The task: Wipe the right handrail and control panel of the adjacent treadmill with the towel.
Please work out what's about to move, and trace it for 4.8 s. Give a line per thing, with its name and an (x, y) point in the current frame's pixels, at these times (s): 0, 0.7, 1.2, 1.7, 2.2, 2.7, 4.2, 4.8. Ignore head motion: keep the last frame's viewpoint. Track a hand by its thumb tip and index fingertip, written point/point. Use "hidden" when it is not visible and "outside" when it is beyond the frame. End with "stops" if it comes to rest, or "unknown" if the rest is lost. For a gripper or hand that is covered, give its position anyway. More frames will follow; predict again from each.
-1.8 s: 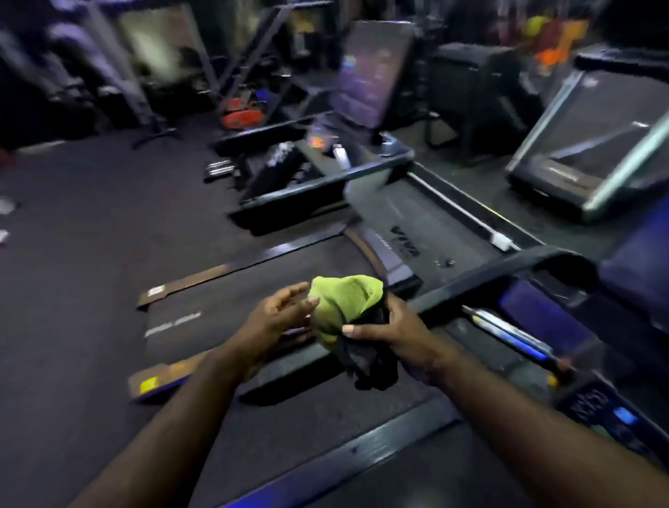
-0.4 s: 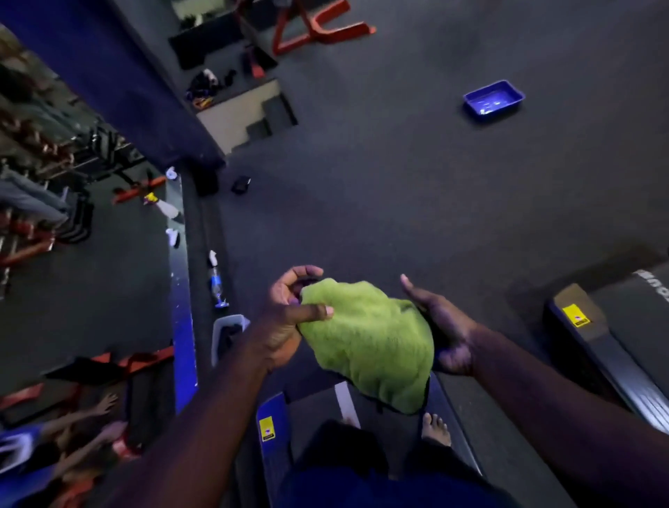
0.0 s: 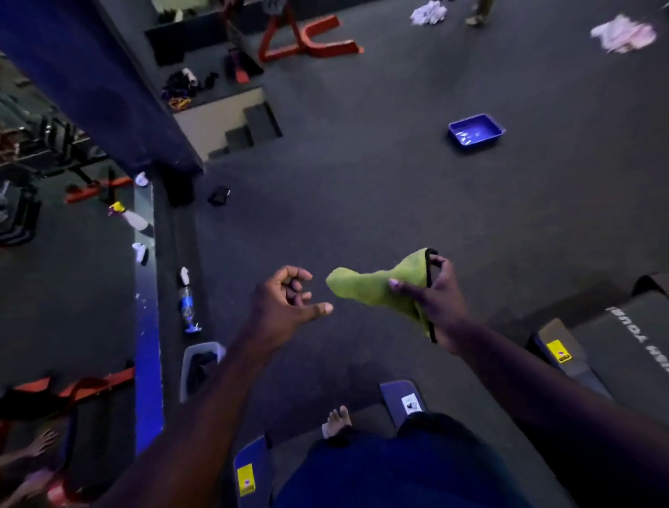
green towel with black trim: (389, 287) (507, 204) (655, 162) outside outside outside hidden hidden
left hand: (332, 309)/(310, 281) (500, 184)/(499, 171) (668, 140)/outside outside outside outside unknown
right hand: (389, 282)/(422, 257) (532, 219)/(548, 198) outside outside outside outside unknown

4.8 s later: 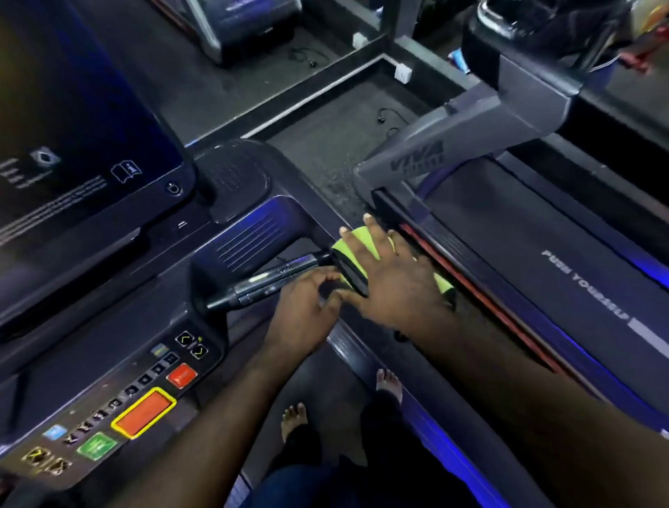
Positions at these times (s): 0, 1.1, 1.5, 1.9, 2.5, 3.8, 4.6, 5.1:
green towel with black trim: (368, 257) (410, 289) (400, 274) (380, 254) (385, 261) (438, 302) (494, 363) (513, 389)
left hand: (334, 291)/(337, 272) (334, 289)/(349, 258) (330, 297)/(348, 260) (333, 299)/(347, 265) (333, 284)/(356, 253) (405, 294)/(396, 265) (417, 307)/(414, 264) (464, 346)/(449, 292)
right hand: (341, 283)/(353, 222) (391, 285)/(414, 261) (393, 288)/(417, 261) (380, 271)/(399, 249) (389, 289)/(405, 250) (443, 296)/(459, 282) (498, 366)/(503, 353) (527, 391)/(525, 369)

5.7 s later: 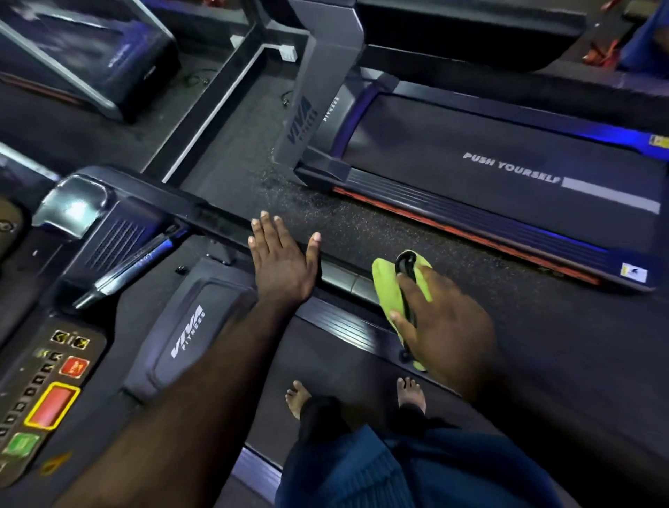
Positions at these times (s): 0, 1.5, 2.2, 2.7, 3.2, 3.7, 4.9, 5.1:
green towel with black trim: (402, 293) (398, 287) (395, 289) (390, 276) (380, 267) (334, 247) (220, 212) (263, 233)
left hand: (313, 237)/(272, 222) (311, 237)/(277, 220) (292, 230)/(251, 229) (268, 244)/(243, 241) (269, 242)/(242, 239) (268, 244)/(242, 238) (258, 249)/(238, 248) (234, 270)/(230, 267)
right hand: (387, 304)/(402, 273) (400, 311)/(379, 280) (382, 270)/(354, 255) (372, 262)/(351, 254) (367, 262)/(346, 254) (319, 239)/(300, 230) (223, 229)/(201, 222) (277, 261)/(247, 251)

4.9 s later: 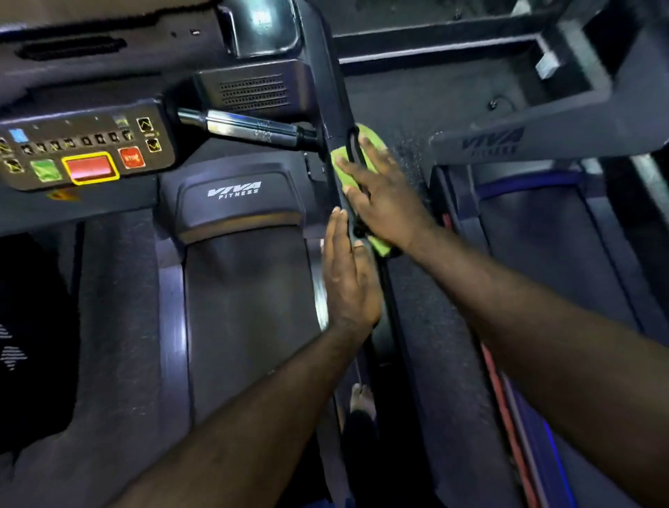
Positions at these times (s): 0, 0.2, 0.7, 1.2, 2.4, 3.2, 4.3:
green towel with black trim: (361, 173) (374, 238) (368, 228) (335, 209) (328, 217) (354, 313) outside
left hand: (353, 242)/(339, 217) (316, 237)/(316, 223) (305, 227)/(320, 222) (288, 225)/(301, 235) (267, 271)/(293, 273) (267, 355)/(292, 346) (396, 324)/(365, 323)
right hand: (347, 189)/(337, 162) (357, 272)/(344, 236) (350, 247)/(345, 210) (334, 276)/(332, 260) (313, 246)/(328, 240) (312, 344)/(332, 330) (452, 507)/(470, 472)

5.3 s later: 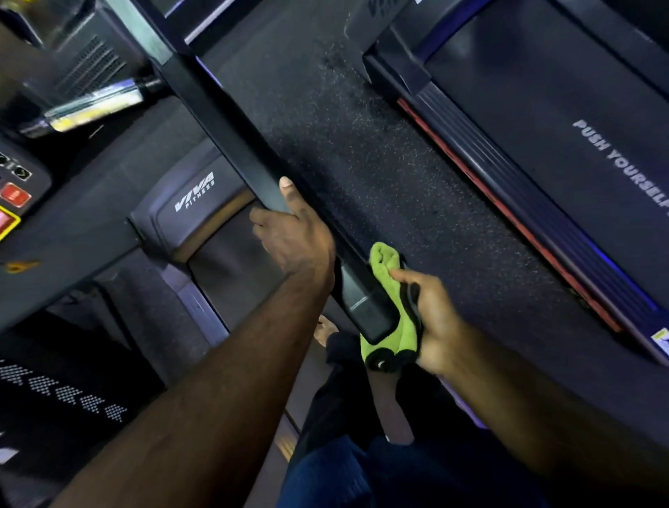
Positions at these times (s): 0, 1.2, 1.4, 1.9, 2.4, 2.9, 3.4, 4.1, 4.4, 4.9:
green towel with black trim: (393, 309) (336, 212) (296, 167) (253, 114) (253, 143) (259, 156) (298, 204) (247, 135) (167, 50) (135, 38)
left hand: (279, 180)/(268, 206) (206, 127)/(231, 153) (198, 111)/(217, 133) (207, 114)/(206, 123) (219, 106)/(220, 92) (225, 113)/(219, 112) (228, 122)/(225, 116) (185, 113)/(201, 90) (140, 125)/(143, 110) (62, 133)/(58, 145)
right hand: (387, 271)/(368, 281) (321, 191)/(314, 207) (280, 141)/(275, 159) (237, 93)/(234, 110) (257, 178)/(275, 125) (236, 180)/(274, 141) (273, 224)/(319, 197) (234, 170)/(235, 114) (163, 86)/(147, 47) (154, 91)/(115, 41)

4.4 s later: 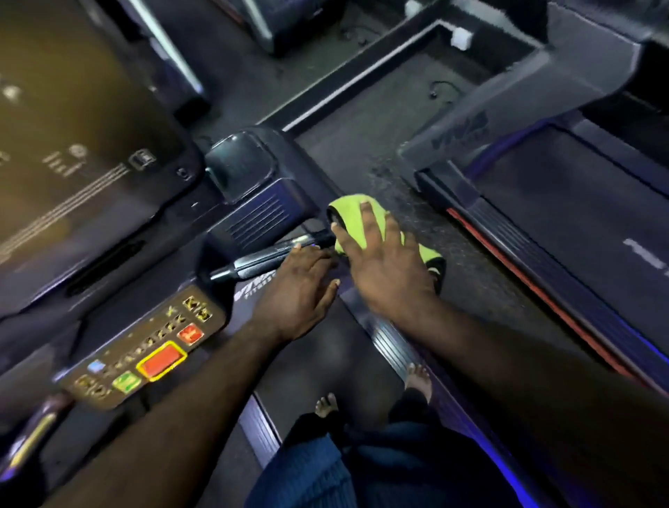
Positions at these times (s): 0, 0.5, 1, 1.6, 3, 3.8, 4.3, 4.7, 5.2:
green towel with black trim: (366, 225) (336, 213) (321, 221) (236, 247) (278, 235) (234, 240) (284, 231) (294, 236) (284, 272)
left hand: (332, 284)/(330, 267) (270, 292)/(265, 303) (209, 299)/(193, 294) (220, 318)/(198, 236) (224, 305)/(221, 262) (216, 320)/(205, 235) (234, 281)/(225, 269) (229, 275)/(217, 269) (225, 274)/(221, 260)
right hand: (359, 253)/(346, 221) (340, 251)/(318, 214) (331, 253)/(310, 217) (206, 250)/(225, 250) (272, 236)/(281, 232) (230, 248)/(233, 250) (282, 240)/(284, 232) (280, 245)/(291, 233) (314, 247)/(292, 240)

